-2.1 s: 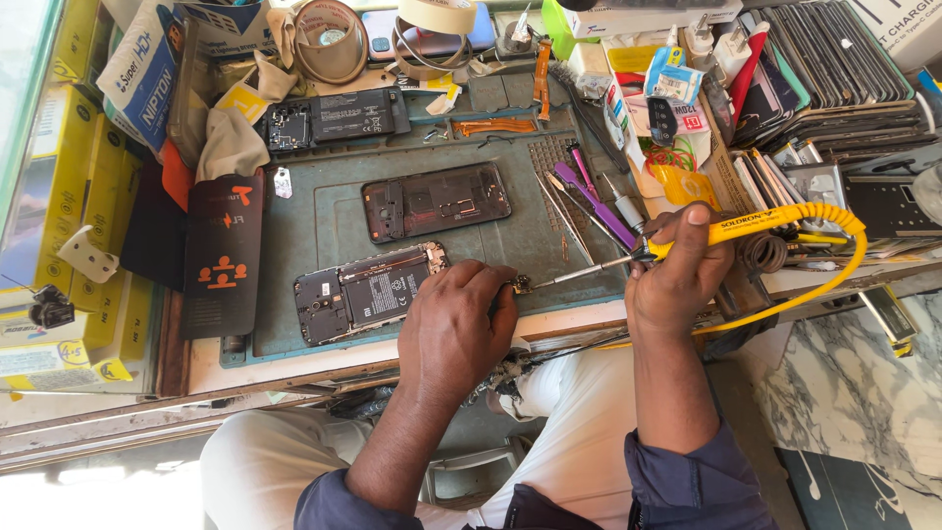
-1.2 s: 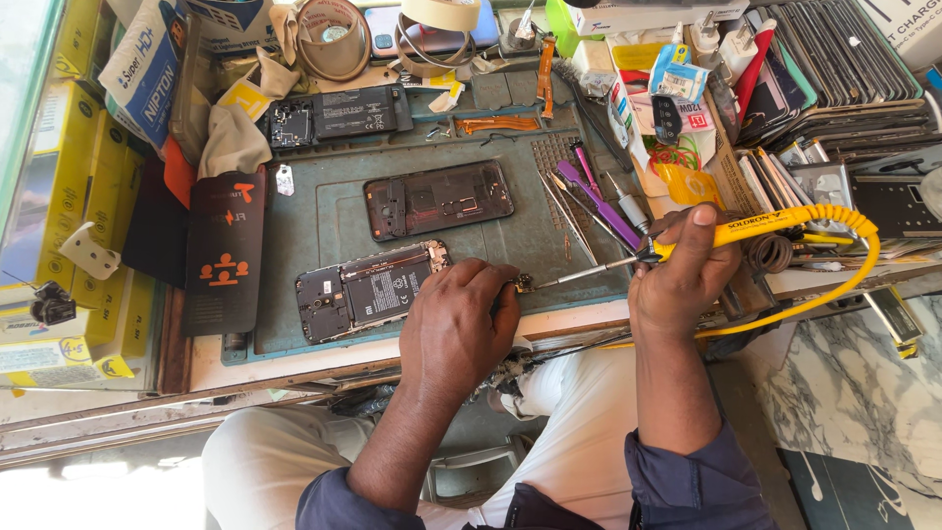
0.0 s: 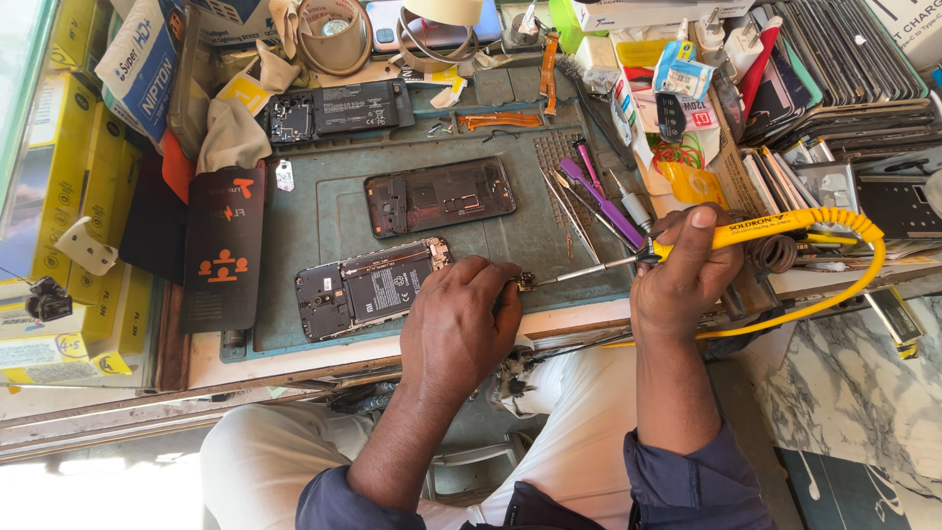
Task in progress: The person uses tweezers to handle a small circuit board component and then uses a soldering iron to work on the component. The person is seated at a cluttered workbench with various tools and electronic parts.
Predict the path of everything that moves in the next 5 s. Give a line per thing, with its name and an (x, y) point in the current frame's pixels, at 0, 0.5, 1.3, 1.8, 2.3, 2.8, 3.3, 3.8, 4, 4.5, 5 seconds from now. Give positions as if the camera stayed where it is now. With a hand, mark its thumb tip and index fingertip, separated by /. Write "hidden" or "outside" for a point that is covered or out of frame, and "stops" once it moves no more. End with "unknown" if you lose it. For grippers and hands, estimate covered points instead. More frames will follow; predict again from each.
yellow soldering iron: (726, 236) (724, 234) (725, 232) (728, 234) (724, 234) (727, 231) (723, 234) (725, 238) (724, 234) (718, 252) (710, 264)
right hand: (707, 214)/(676, 242) (702, 212)/(676, 239) (696, 213)/(672, 242) (708, 212)/(680, 238) (703, 212)/(674, 239) (712, 212)/(680, 241) (704, 212)/(675, 236) (704, 218)/(674, 246) (704, 214)/(672, 242) (694, 234)/(671, 247) (689, 233)/(669, 245)

